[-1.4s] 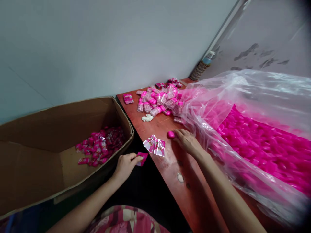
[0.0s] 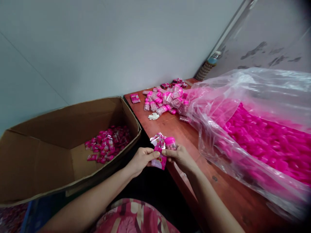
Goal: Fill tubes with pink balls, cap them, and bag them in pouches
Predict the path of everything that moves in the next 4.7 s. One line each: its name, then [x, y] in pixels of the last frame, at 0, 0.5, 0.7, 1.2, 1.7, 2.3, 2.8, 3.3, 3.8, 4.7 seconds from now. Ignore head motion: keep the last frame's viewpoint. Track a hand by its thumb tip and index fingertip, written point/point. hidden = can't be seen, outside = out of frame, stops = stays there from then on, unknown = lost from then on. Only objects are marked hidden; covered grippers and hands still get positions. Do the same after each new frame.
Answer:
pink-capped tube of pink balls: [170, 144] [171, 145] [180, 144] [175, 145] [170, 146] [167, 148] [169, 151] [165, 157] [166, 155] [170, 155]
pink printed pouch: [159, 159] [155, 149] [155, 147] [162, 152] [158, 153] [153, 153] [150, 147] [153, 144] [155, 143] [159, 142]
left hand: [161, 152]/[162, 156] [155, 143]/[154, 148] [155, 140]/[154, 147] [154, 150]/[154, 155] [140, 154]/[143, 152] [156, 152]/[156, 156] [151, 144]/[152, 147] [154, 141]/[155, 141] [156, 141]/[158, 142] [160, 142]/[161, 145]
right hand: [163, 152]/[166, 152] [172, 145]/[168, 149] [176, 147]/[178, 148] [166, 148]/[171, 149] [162, 151]/[166, 149] [161, 153]/[162, 153] [175, 149]/[165, 153] [169, 161]/[170, 156] [167, 159]/[171, 154] [169, 157]/[173, 153]

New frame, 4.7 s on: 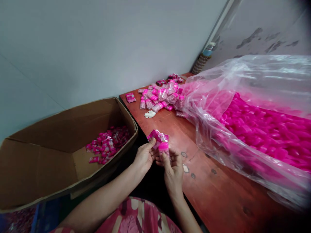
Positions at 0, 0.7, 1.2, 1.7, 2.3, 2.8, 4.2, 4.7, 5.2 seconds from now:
pink-capped tube of pink balls: [164, 151] [168, 155] [168, 153] [170, 153] [170, 152] [170, 153] [168, 155] [131, 131] hidden
pink printed pouch: [155, 139] [156, 141] [157, 140] [158, 141] [161, 142] [167, 143] [165, 148] [129, 130] hidden
left hand: [155, 139]/[156, 142] [157, 140]/[157, 141] [159, 140]/[159, 142] [160, 141]/[160, 142] [164, 143]/[164, 145] [171, 147]/[170, 148] [168, 147]/[169, 151] [137, 136]/[141, 136] [166, 143]/[168, 137]
right hand: [164, 154]/[168, 149] [169, 160]/[172, 154] [170, 158]/[173, 153] [171, 157]/[174, 152] [171, 157]/[173, 152] [172, 157]/[173, 153] [173, 160]/[171, 152] [171, 154]/[171, 151] [176, 151]/[174, 150]

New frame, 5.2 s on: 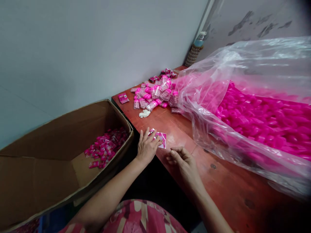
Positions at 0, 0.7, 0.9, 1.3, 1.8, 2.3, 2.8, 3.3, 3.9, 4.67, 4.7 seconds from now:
pink printed pouch: hidden [167, 137] [160, 137] [147, 137] [143, 136] [139, 142] [139, 137] [146, 135] [151, 135] [156, 138] [156, 138]
pink-capped tube of pink balls: hidden hidden hidden hidden hidden [168, 128] [171, 127] [155, 145] [157, 146] [159, 148] [159, 149]
left hand: [162, 143]/[164, 137] [163, 143]/[166, 135] [160, 139]/[161, 137] [148, 136]/[150, 140] [146, 135]/[147, 136] [139, 141]/[142, 145] [141, 135]/[141, 137] [145, 133]/[147, 135] [151, 136]/[154, 140] [160, 143]/[159, 153] [160, 143]/[159, 155]
right hand: [173, 151]/[171, 151] [169, 138]/[172, 133] [164, 135]/[168, 130] [164, 127]/[167, 124] [167, 127]/[166, 124] [157, 140]/[160, 137] [170, 128]/[174, 129] [155, 149]/[156, 147] [156, 149]/[156, 148] [160, 148]/[159, 151] [160, 147]/[159, 152]

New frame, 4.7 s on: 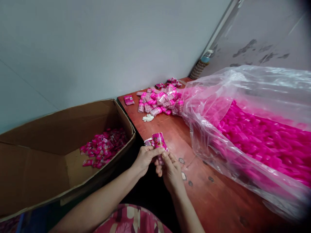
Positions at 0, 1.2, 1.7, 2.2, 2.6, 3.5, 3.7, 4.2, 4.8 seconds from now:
pink printed pouch: hidden hidden [163, 149] [148, 143] [138, 135] [153, 134] [154, 135] [157, 138] [158, 141]
pink-capped tube of pink balls: hidden hidden hidden [160, 109] [161, 111] [159, 147] [159, 147] [160, 149] [159, 155]
left hand: [163, 149]/[161, 160] [159, 152]/[163, 148] [162, 151]/[162, 141] [148, 141]/[148, 147] [138, 132]/[138, 135] [153, 135]/[155, 138] [157, 139]/[157, 141] [160, 144]/[160, 150] [160, 147]/[160, 157]
right hand: [163, 153]/[161, 157] [175, 153]/[173, 153] [168, 143]/[170, 139] [154, 110]/[161, 111] [159, 114]/[163, 113] [157, 150]/[158, 150] [157, 151]/[157, 151] [158, 151]/[159, 151] [160, 153]/[158, 156]

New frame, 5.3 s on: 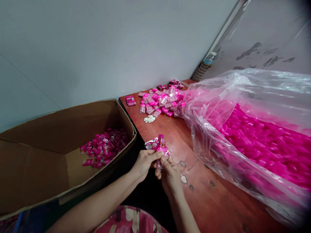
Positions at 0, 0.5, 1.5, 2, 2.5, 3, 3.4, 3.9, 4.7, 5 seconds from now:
pink printed pouch: [161, 146] [158, 145] [135, 138] hidden hidden hidden hidden hidden hidden hidden
pink-capped tube of pink balls: [160, 160] [158, 158] [138, 141] hidden hidden hidden hidden hidden hidden hidden
pink printed pouch: hidden hidden hidden hidden [164, 146] [146, 142] [142, 138] [149, 140] [155, 139] [156, 140]
pink-capped tube of pink balls: hidden hidden hidden hidden hidden hidden [169, 124] [170, 148] [164, 153] [166, 153]
left hand: [162, 152]/[162, 161] [160, 149]/[159, 159] [137, 144]/[143, 145] [166, 153]/[168, 148] [162, 147]/[163, 145] [146, 139]/[146, 144] [141, 135]/[140, 138] [150, 137]/[150, 138] [157, 140]/[156, 141] [156, 140]/[156, 141]
right hand: [162, 158]/[161, 163] [160, 158]/[158, 161] [162, 157]/[165, 155] [176, 158]/[175, 158] [168, 141]/[171, 137] [153, 111]/[161, 113] [173, 126]/[173, 126] [173, 152]/[174, 147] [165, 156]/[162, 160] [165, 155]/[163, 159]

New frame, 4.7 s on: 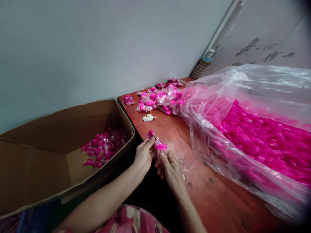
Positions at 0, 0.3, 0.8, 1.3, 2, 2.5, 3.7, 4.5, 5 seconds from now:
pink printed pouch: [153, 137] [154, 138] [160, 140] [162, 142] [155, 144] hidden hidden hidden hidden
pink printed pouch: hidden hidden hidden hidden hidden [156, 142] [159, 142] [156, 142] [162, 147]
left hand: [154, 138]/[154, 140] [154, 138]/[153, 139] [159, 140]/[160, 141] [166, 148]/[164, 155] [156, 148]/[157, 152] [155, 147]/[156, 140] [154, 140]/[156, 137] [154, 140]/[155, 143] [157, 142]/[159, 141]
right hand: [162, 154]/[160, 158] [163, 153]/[161, 157] [161, 155]/[160, 158] [163, 155]/[160, 159] [163, 154]/[165, 154] [168, 154]/[166, 158] [162, 138]/[166, 134] [161, 138]/[162, 138] [167, 140]/[165, 143]

